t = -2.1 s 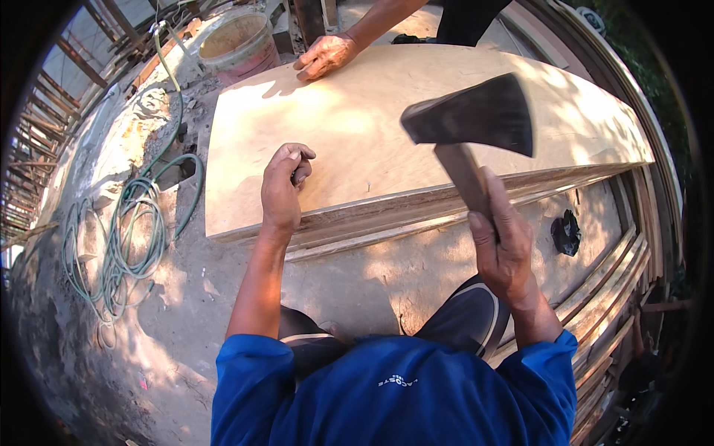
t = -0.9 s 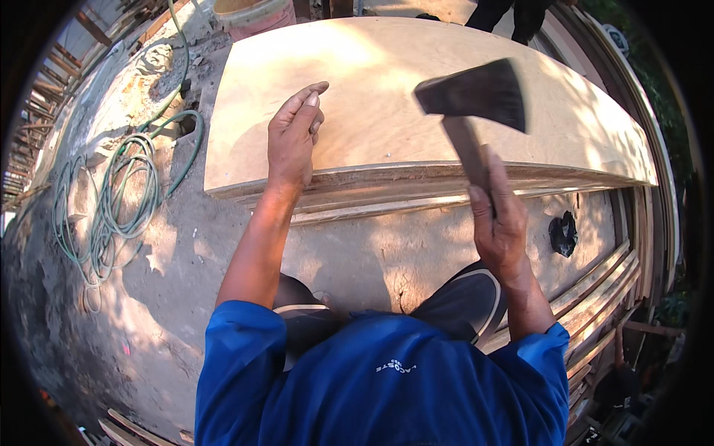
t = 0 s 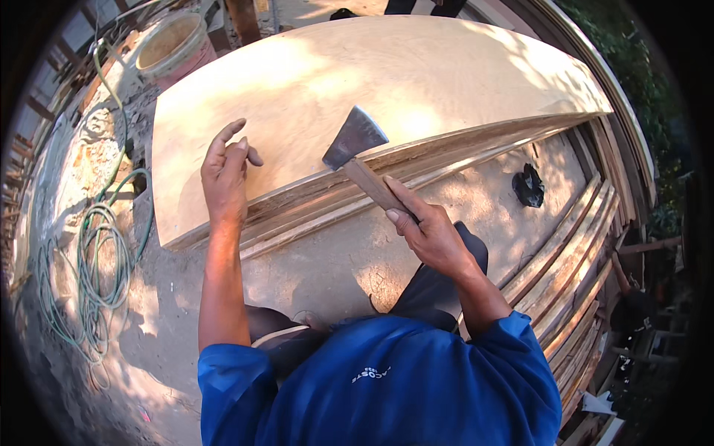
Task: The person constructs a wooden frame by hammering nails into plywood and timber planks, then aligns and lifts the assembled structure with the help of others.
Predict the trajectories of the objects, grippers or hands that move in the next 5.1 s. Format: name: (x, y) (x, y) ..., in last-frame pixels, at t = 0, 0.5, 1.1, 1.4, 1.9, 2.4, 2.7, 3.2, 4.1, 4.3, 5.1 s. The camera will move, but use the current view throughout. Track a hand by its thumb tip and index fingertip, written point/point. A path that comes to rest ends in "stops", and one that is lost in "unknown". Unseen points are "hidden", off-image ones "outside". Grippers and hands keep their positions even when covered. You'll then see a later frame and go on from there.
hatchet with wooden handle: (368, 181) (491, 147) (396, 176) (374, 194) (384, 208) (483, 185) (488, 205) (499, 243) (515, 398) (499, 418) (531, 401)
left hand: (245, 139)/(249, 123) (261, 132)/(265, 124) (265, 135)/(260, 119) (244, 142)/(251, 129) (279, 165)/(275, 137) (283, 170)/(285, 146) (252, 146)/(243, 127) (247, 175)/(253, 173) (242, 273)/(249, 299) (206, 267)/(211, 291) (274, 327)/(285, 331)
right hand: (397, 213)/(396, 180) (504, 182)/(508, 153) (414, 212)/(411, 181) (389, 229)/(382, 195) (389, 245)/(381, 208) (480, 191)/(471, 180) (498, 193)/(487, 197) (479, 245)/(475, 253) (494, 389)/(494, 394) (482, 410)/(481, 414) (504, 403)/(497, 397)

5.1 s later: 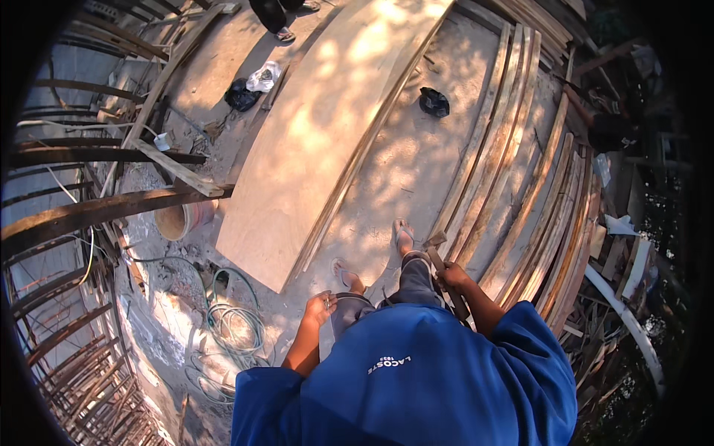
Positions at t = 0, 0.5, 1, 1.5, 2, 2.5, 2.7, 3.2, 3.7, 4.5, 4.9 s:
hatchet with wooden handle: (443, 271) (482, 292) (483, 257) (492, 200) (490, 185) (450, 129) (452, 121) stops
long timber plank: (508, 156) (508, 156) (508, 156) (508, 156) (508, 156) (508, 156) (508, 156) (512, 146) (511, 134) (603, 175) (669, 137)
handful of nails: hidden (401, 214) (419, 166) (430, 121) hidden hidden hidden hidden hidden hidden hidden
left hand: (326, 290)/(332, 289) (401, 202)/(404, 202) (423, 155)/(428, 157) (424, 107)/(431, 116) (422, 124)/(421, 131) (401, 189)/(394, 189) (398, 191)/(388, 191) (388, 187)/(383, 190) (464, 139)/(454, 140) (607, 141)/(602, 162) (613, 76)/(604, 83)
right hand: (437, 274)/(437, 270) (472, 304)/(473, 302) (477, 275)/(476, 272) (487, 216)/(485, 216) (484, 200)/(483, 201) (447, 129)/(446, 131) (454, 143)/(459, 143) (494, 184)/(503, 190) (494, 188)/(505, 193) (626, 271)/(618, 294) unknown

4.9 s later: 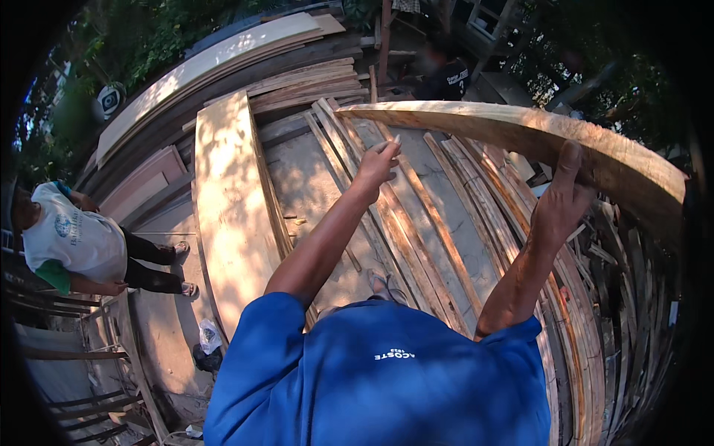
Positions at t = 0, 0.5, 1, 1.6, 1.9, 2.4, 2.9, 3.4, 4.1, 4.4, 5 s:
long timber plank: (491, 125) (301, 121) (376, 282) (351, 318) (425, 353) (405, 335) (401, 240) (363, 215) (329, 265) (359, 277) (353, 312)
right hand: (571, 144)/(578, 133) (256, 180)/(266, 114) (427, 274)/(436, 271) (428, 268)/(436, 269) (414, 262)/(421, 264) (435, 269)/(443, 270) (439, 277)/(443, 278) (429, 276)/(428, 276) (372, 235)/(372, 245) (348, 203)/(338, 220) (334, 243)/(337, 249)

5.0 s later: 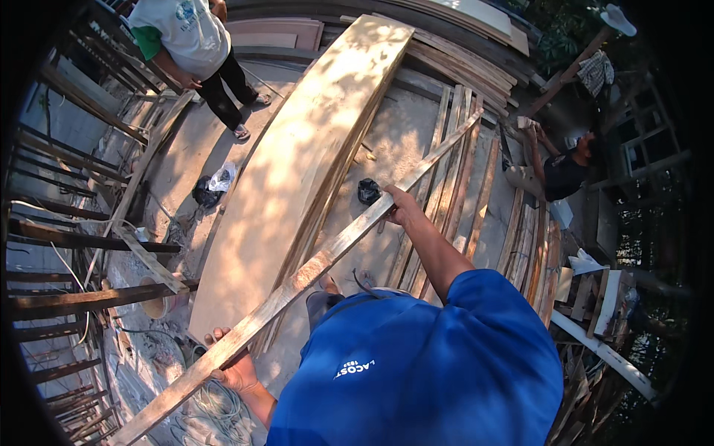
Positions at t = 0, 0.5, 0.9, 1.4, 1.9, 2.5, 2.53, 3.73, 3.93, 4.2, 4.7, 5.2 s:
long timber plank: (348, 237) (340, 254) (327, 259) (320, 249) (280, 205) (274, 179) (270, 177) (244, 210) (242, 217) (243, 212) (244, 211) (263, 182)
left hand: (214, 377)/(206, 336) (215, 364)/(223, 355) (209, 356)/(220, 350) (204, 365)/(217, 354) (206, 347)/(215, 337) (206, 312)/(212, 305) (206, 309)/(212, 303) (214, 262)/(218, 266) (214, 270)/(221, 279) (214, 268)/(222, 285) (215, 270)/(222, 286) (222, 278)/(219, 289)
right hand: (381, 184)/(379, 191) (353, 228)/(356, 231) (341, 233)/(347, 237) (315, 235)/(328, 238) (272, 190)/(290, 189) (268, 158)/(283, 157) (267, 156)/(282, 154) (268, 147)/(276, 149) (262, 153)/(272, 155) (258, 151)/(275, 152) (260, 153)/(281, 150) (258, 158)/(278, 151)

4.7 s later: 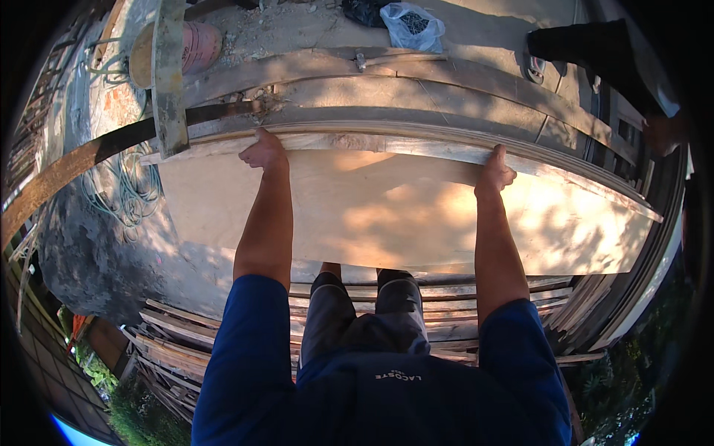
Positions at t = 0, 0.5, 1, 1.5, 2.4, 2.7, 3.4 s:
long timber plank: (385, 144) (444, 142) (457, 166) (402, 159) (447, 147) (479, 150) (484, 161)
left hand: (259, 129)/(247, 153) (257, 136)/(241, 138) (234, 158)/(248, 142) (222, 156)/(244, 134) (302, 168)/(265, 149) (310, 160)/(314, 123) (306, 156)/(315, 130)
right hand: (497, 144)/(503, 168) (488, 143)/(500, 165) (490, 175)/(493, 173) (515, 156)/(509, 156) (504, 174)/(509, 175) (482, 175)/(502, 169) (481, 179)/(505, 173)

